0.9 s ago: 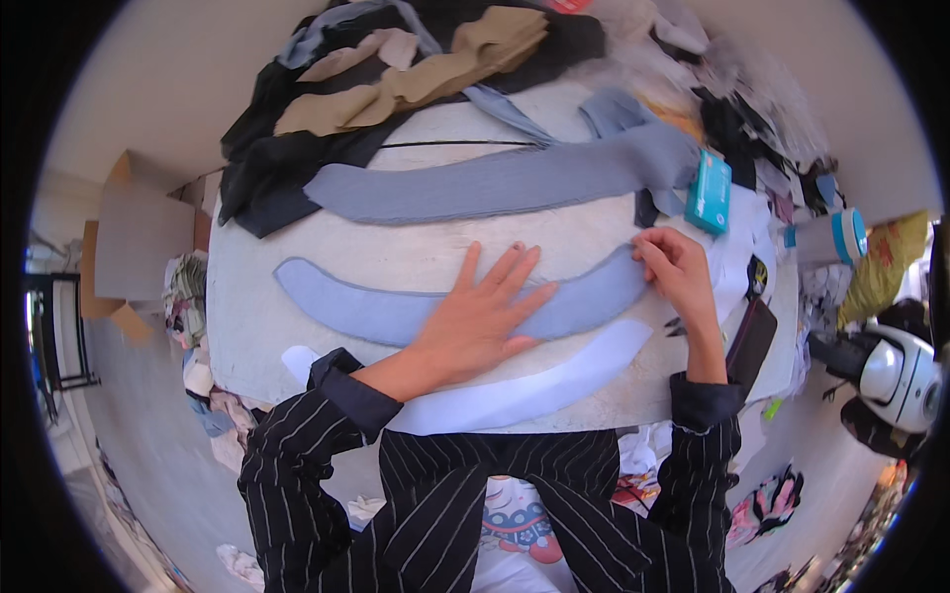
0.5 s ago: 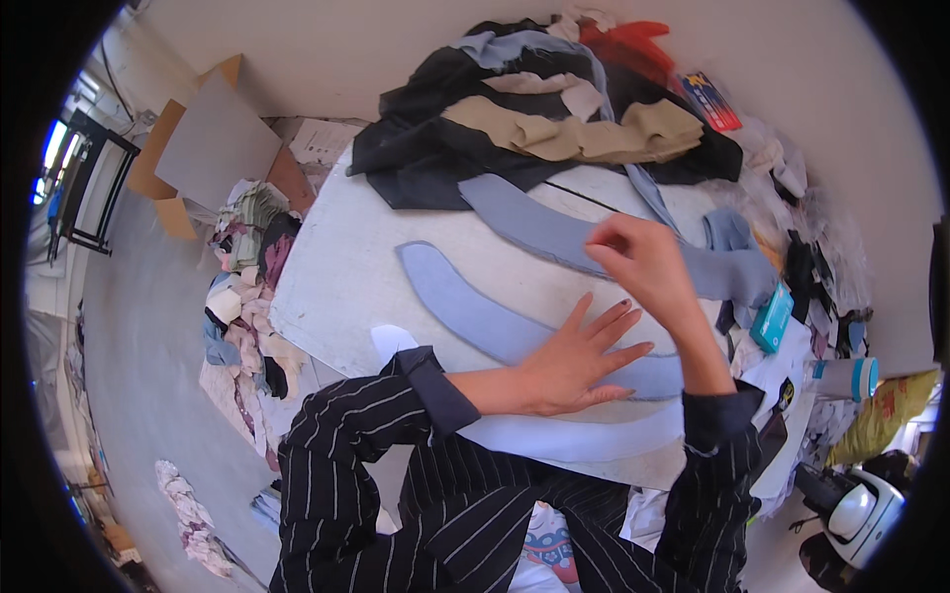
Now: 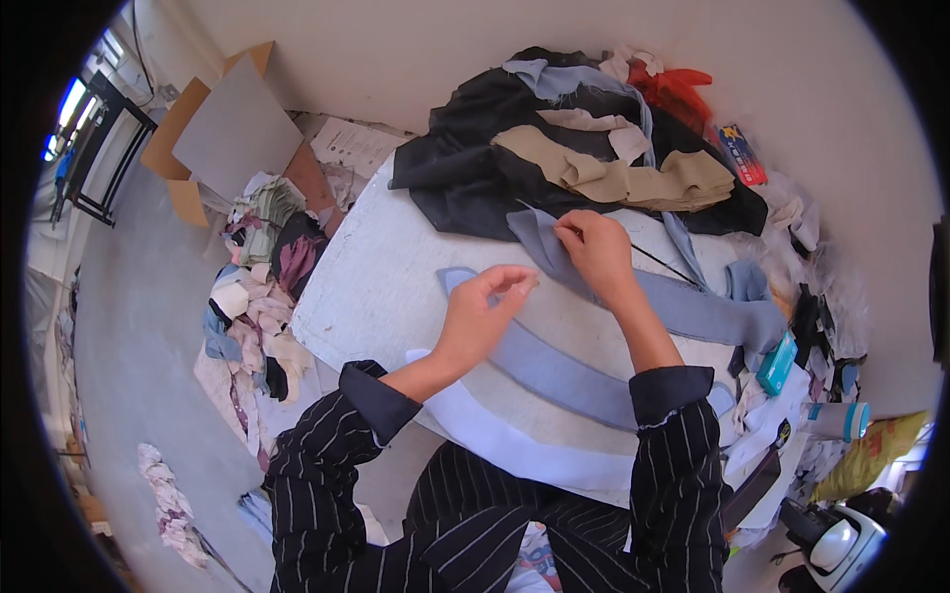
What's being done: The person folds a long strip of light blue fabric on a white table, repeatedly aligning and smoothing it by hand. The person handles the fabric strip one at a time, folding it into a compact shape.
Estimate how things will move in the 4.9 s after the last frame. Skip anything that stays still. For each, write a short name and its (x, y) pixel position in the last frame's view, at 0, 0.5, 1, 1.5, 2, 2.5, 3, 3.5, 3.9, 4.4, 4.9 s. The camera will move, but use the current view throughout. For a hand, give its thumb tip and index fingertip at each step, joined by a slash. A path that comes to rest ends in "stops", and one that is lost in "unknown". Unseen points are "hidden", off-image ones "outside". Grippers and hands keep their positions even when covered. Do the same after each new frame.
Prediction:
light blue curved fabric strip: (653, 301) (677, 306) (651, 346) (535, 377) (530, 368) (535, 375) (547, 383) (552, 387) (571, 392) (584, 399) (573, 392)
left hand: (530, 289)/(535, 279) (566, 218)/(582, 221) (571, 252)/(576, 254) (447, 279)/(443, 279) (450, 272)/(443, 269) (486, 296)/(489, 258) (539, 336)/(543, 293) (565, 357)/(580, 309) (614, 413)/(632, 357) (611, 409)/(635, 358) (651, 437)/(678, 389)
right hand: (561, 233)/(563, 228) (598, 287)/(607, 212) (751, 449)/(758, 414) (621, 452)/(626, 419) (622, 434)/(631, 398) (623, 422)/(632, 386) (636, 417)/(646, 380) (635, 404)/(649, 367) (671, 423)/(684, 380) (679, 402)/(696, 370) (715, 410)/(731, 378)

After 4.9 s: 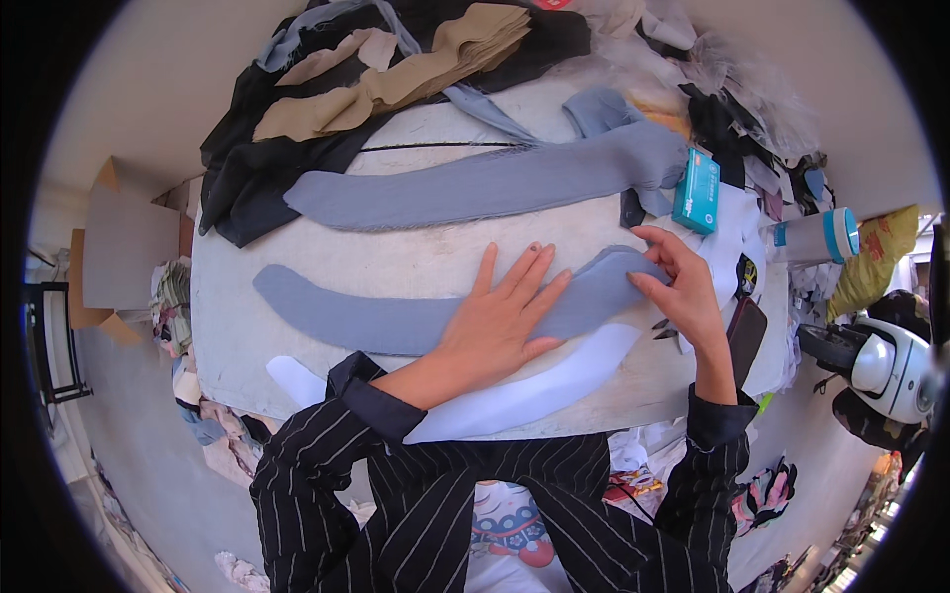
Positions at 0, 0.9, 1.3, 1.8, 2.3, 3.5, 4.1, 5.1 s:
light blue curved fabric strip: (453, 326) (398, 321) (398, 321) (398, 321) (398, 321) hidden hidden hidden
sheer white curved interfacing strip: (468, 415) (468, 415) (455, 387) (441, 379) (444, 393) (436, 309) (443, 315) (472, 321)
left hand: (557, 343)/(564, 275) (504, 325)/(509, 256) (275, 364)/(271, 337) (312, 363)/(291, 328) (335, 396)/(364, 389) (283, 281)/(280, 287) (328, 278)/(308, 237) (482, 327)/(488, 267)
right hand: (631, 280)/(635, 233) (541, 329)/(540, 320) (354, 401)/(348, 389) (367, 366)/(368, 362) (368, 401)/(357, 393) (529, 326)/(513, 276) (526, 323)/(513, 272) (559, 311)/(549, 253)

